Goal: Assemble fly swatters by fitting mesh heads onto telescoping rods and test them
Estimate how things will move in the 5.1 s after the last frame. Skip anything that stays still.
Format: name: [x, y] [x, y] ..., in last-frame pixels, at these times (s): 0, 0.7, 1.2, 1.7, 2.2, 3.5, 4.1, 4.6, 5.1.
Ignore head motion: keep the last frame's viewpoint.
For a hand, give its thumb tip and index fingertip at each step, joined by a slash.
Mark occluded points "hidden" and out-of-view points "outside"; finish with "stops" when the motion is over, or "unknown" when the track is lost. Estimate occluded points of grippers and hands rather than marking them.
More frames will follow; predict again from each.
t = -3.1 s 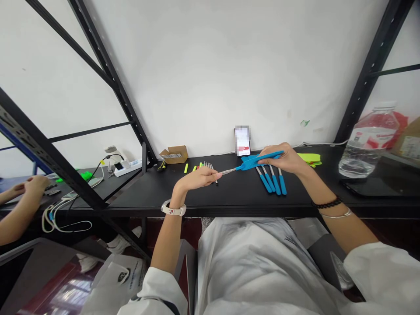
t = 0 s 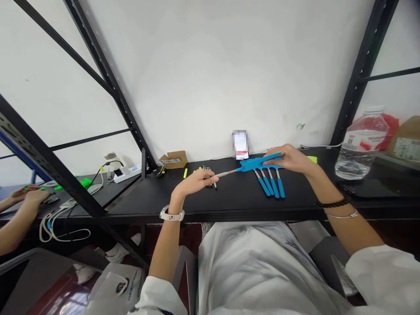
blue telescoping fly swatter: [231, 171] [219, 162] [230, 181] [224, 175] [225, 167] [231, 169] [225, 165] [226, 166] [227, 169]
left hand: [219, 178]/[209, 186] [209, 171]/[199, 178] [226, 181]/[209, 184] [219, 176]/[201, 180] [215, 169]/[203, 178] [218, 173]/[204, 179] [211, 170]/[202, 178] [213, 170]/[208, 175] [215, 173]/[207, 180]
right hand: [266, 164]/[260, 162] [286, 161]/[269, 158] unknown

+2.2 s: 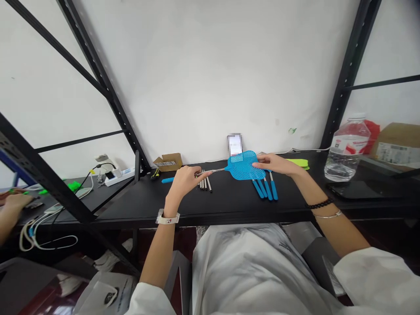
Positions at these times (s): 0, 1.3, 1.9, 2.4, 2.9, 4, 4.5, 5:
left hand: [210, 172]/[197, 181] [212, 176]/[198, 182] [205, 173]/[197, 181] [207, 173]/[202, 178] [209, 175]/[201, 183] [209, 176]/[198, 186] [208, 176]/[196, 186] [201, 176]/[192, 186]
right hand: [254, 164]/[249, 164] [258, 164]/[251, 162] [264, 147]/[255, 150] [262, 153]/[255, 163] [257, 163]/[251, 166] [259, 162]/[255, 163] [263, 161]/[253, 159] [269, 157]/[260, 157]

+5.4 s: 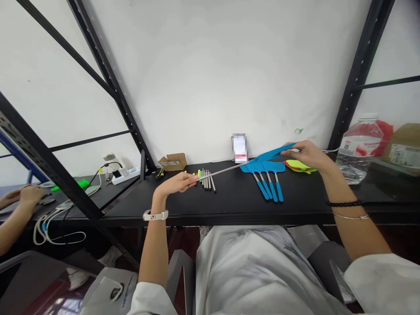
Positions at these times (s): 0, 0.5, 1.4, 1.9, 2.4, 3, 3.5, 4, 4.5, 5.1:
blue telescoping fly swatter: [231, 167] [244, 130] [281, 162] [272, 147] [268, 145] [265, 162] [247, 162] [230, 142] [235, 150] [238, 152]
left hand: [199, 177]/[188, 186] [221, 163]/[218, 177] [255, 217]/[255, 238] [247, 212]/[250, 233] [257, 223]/[269, 240] [256, 222]/[259, 239] [253, 223]/[259, 238] [253, 223]/[261, 232] [251, 229]/[256, 229] [237, 213]/[241, 202]
right hand: [282, 152]/[280, 154] [265, 148]/[250, 150] [308, 88]/[309, 85] [298, 69]/[296, 64] [273, 65]/[264, 71] [269, 82]/[268, 81] [253, 116]/[243, 124] [237, 185]/[231, 195] [242, 196]/[246, 205] [244, 198]/[246, 208]

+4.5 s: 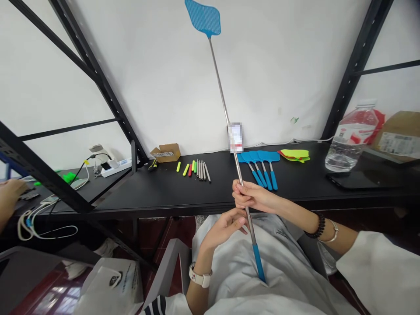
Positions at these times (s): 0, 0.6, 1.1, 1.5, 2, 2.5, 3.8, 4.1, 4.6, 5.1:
blue telescoping fly swatter: [230, 137] [233, 140] [234, 147] [219, 147] [216, 140] [225, 137] [233, 136] [234, 136] [232, 145] [231, 145]
left hand: [245, 218]/[251, 218] [232, 202]/[236, 191] [235, 156]/[241, 154] [232, 165]/[237, 171] [235, 166]/[231, 173] [242, 165]/[241, 174] [246, 170]/[246, 185] [245, 170]/[245, 185] [243, 175]/[243, 186] [243, 176]/[242, 188]
right hand: [237, 186]/[241, 194] [239, 187]/[241, 197] [238, 188]/[242, 198] [231, 205]/[234, 214] [237, 190]/[232, 192] [245, 165]/[235, 161] [240, 160]/[239, 169] [240, 160]/[238, 170] [237, 163]/[236, 173] [236, 164]/[235, 173]

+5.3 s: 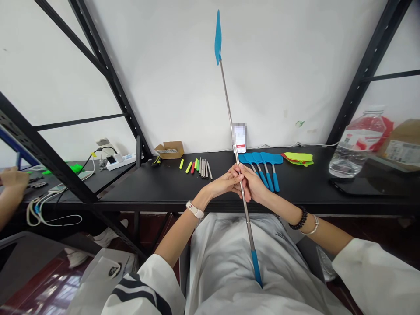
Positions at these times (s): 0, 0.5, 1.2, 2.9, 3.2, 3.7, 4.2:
blue telescoping fly swatter: [235, 146] [235, 148] [236, 151] [223, 61] [217, 67] [213, 69] [225, 67]
left hand: [244, 176]/[243, 188] [243, 177]/[243, 189] [246, 173]/[245, 184] [231, 131]/[229, 141] [230, 140]/[226, 150] [227, 146]/[225, 151] [230, 147]/[232, 147]
right hand: [239, 164]/[237, 173] [239, 165]/[237, 174] [239, 162]/[238, 171] [227, 118]/[225, 131] [225, 130]/[223, 140] [223, 135]/[222, 145] [229, 136]/[228, 146]

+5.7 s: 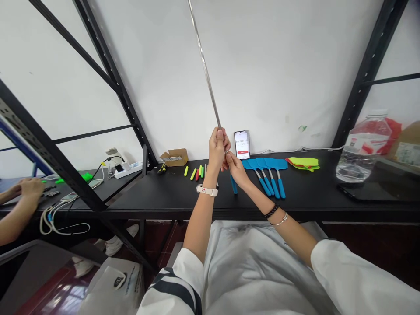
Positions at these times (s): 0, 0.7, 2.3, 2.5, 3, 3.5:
blue telescoping fly swatter: [208, 79] [230, 81] [212, 86] [236, 83] [233, 83] [238, 81]
left hand: [223, 128]/[226, 137] [234, 127]/[239, 124] [227, 154]/[231, 162] [235, 155]/[237, 163] stops
right hand: [228, 155]/[225, 164] [228, 114]/[224, 126] [233, 120]/[236, 107] [234, 89]/[217, 97] [254, 9]/[228, 16] outside

